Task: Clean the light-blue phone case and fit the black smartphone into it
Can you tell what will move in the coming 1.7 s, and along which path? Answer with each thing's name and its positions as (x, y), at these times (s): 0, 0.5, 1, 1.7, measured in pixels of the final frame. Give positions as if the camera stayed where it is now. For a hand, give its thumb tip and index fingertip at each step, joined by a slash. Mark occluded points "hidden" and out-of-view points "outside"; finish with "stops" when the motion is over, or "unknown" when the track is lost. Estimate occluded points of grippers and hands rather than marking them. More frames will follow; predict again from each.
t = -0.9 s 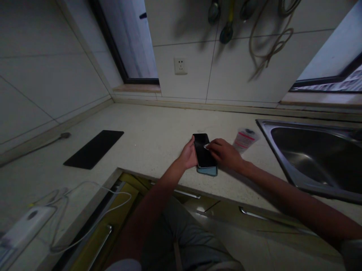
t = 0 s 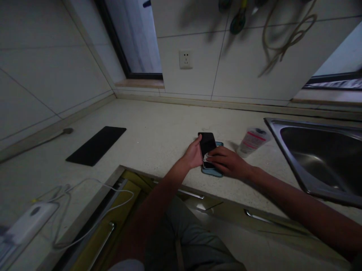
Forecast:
left hand: (202, 135)/(212, 142) (205, 136)/(211, 144) (207, 139)/(210, 144) (208, 141)/(210, 145)

